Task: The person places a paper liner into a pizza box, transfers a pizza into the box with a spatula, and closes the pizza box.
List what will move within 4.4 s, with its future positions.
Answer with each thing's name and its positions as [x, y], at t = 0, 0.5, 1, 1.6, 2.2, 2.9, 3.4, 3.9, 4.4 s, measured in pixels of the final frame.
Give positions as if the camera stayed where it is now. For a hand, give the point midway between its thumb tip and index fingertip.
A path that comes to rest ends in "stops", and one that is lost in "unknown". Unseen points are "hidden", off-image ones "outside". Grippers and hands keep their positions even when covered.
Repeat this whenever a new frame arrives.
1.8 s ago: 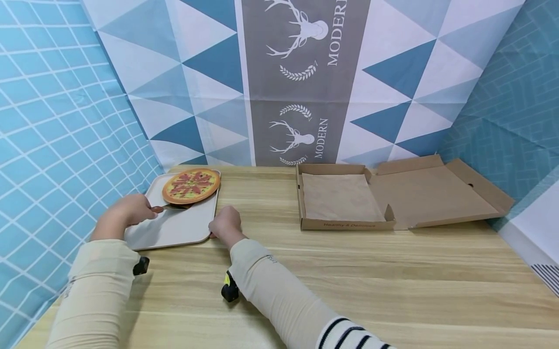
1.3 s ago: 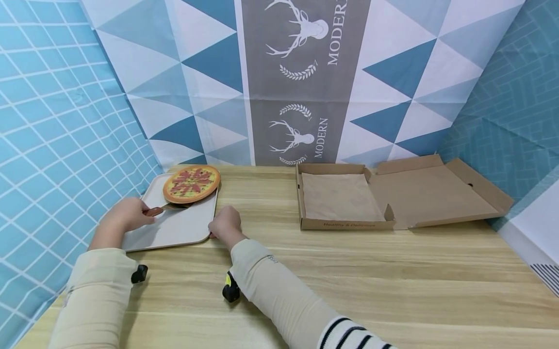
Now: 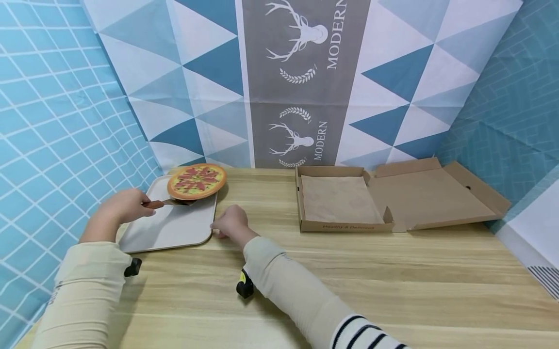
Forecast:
round toy pizza: [197, 181] [203, 182] [210, 183] [221, 183] [235, 184] [252, 183] [263, 181] [275, 180] [288, 182]
metal spatula with wooden handle: [172, 202] [177, 202] [183, 202] [191, 202] [204, 202] [220, 199] [230, 195] [241, 193] [253, 192]
left hand: [143, 216] [148, 216] [152, 216] [161, 214] [173, 213] [189, 208] [199, 204] [208, 200] [222, 199]
right hand: [206, 229] [216, 227] [232, 225] [249, 224] [263, 223] [286, 217] [303, 212] [326, 208] [348, 208]

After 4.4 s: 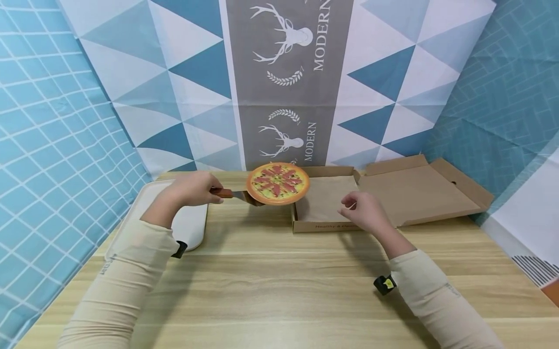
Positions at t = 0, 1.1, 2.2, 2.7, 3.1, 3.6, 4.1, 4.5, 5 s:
round toy pizza: [278, 183] [301, 184] [318, 182] [321, 186] [324, 192] [328, 195] stops
metal spatula with wooden handle: [244, 195] [268, 194] [284, 189] [286, 190] [291, 196] [296, 197] [298, 197] [299, 194] [298, 192]
left hand: [212, 203] [240, 199] [259, 191] [261, 193] [267, 195] [273, 194] [275, 193] [277, 185] [274, 179]
right hand: [338, 207] [374, 206] [376, 217] stops

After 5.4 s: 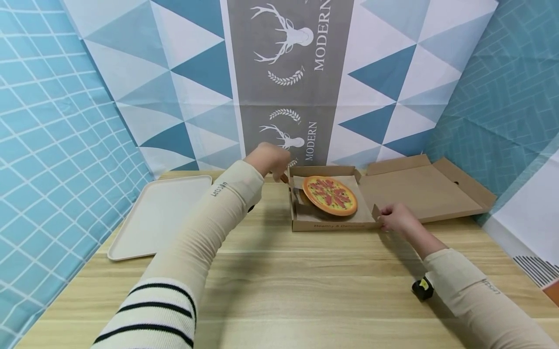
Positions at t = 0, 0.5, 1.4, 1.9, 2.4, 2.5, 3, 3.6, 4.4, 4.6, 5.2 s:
metal spatula with wooden handle: [295, 192] [284, 191] [273, 190] [259, 190] [247, 194] [247, 194] [245, 193] [239, 197] [217, 201] [204, 203] [165, 212]
left hand: [270, 176] [260, 172] [257, 164] [236, 165] [224, 180] [223, 181] [224, 188] [220, 195] [204, 204] [195, 207] [161, 219]

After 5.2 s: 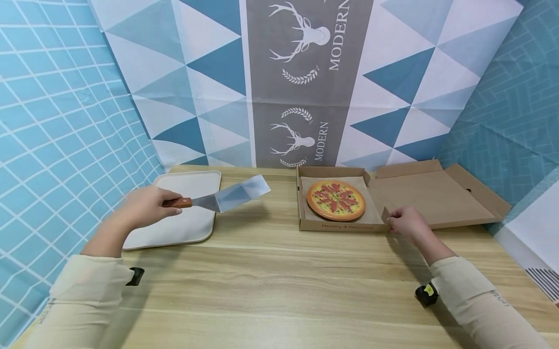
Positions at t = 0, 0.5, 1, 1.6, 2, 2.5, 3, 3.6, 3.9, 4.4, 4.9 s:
metal spatula with wooden handle: [209, 202] [187, 205] [174, 208] [165, 210] stops
left hand: [173, 212] [152, 214] [139, 219] [131, 223] [126, 225] [123, 223] [125, 221] [172, 200] [197, 199] [241, 201] [276, 199]
right hand: [387, 223] [387, 222] [386, 222] [387, 222] [386, 222] [386, 222] [387, 222] [387, 221] [388, 221] [388, 219] [401, 211]

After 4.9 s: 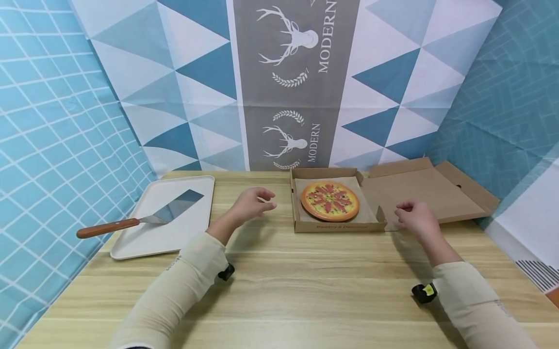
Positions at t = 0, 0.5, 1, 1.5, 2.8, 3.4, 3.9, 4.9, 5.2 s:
round toy pizza: [330, 201] [330, 201] [330, 201] [330, 201] [330, 201] [329, 203] [327, 205] [322, 213] [321, 214]
brown cardboard pizza box: [370, 199] [370, 199] [370, 199] [370, 199] [370, 197] [371, 195] [368, 193] [362, 193] [358, 192]
left hand: [270, 202] [278, 200] [286, 198] [286, 193] [289, 193] [289, 195] [285, 200] [280, 215] [278, 220]
right hand: [394, 210] [421, 204] unknown

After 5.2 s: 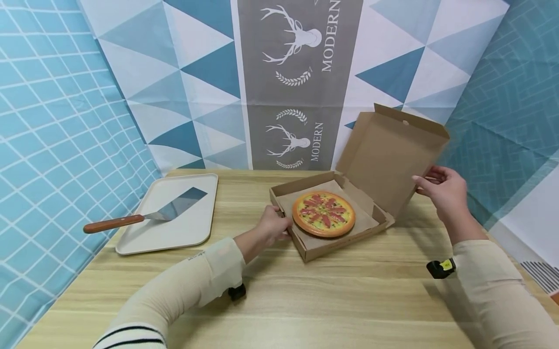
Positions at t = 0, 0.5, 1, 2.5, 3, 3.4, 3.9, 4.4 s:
brown cardboard pizza box: [361, 191] [351, 190] [341, 188] [340, 188] [335, 187] [332, 186] [327, 186] [321, 186]
left hand: [281, 218] [277, 226] [276, 227] [266, 194] [263, 197] [261, 200] [258, 204] [256, 208]
right hand: [420, 170] [402, 165] [388, 162] [385, 164] [380, 160] [374, 159] [368, 157] [362, 155]

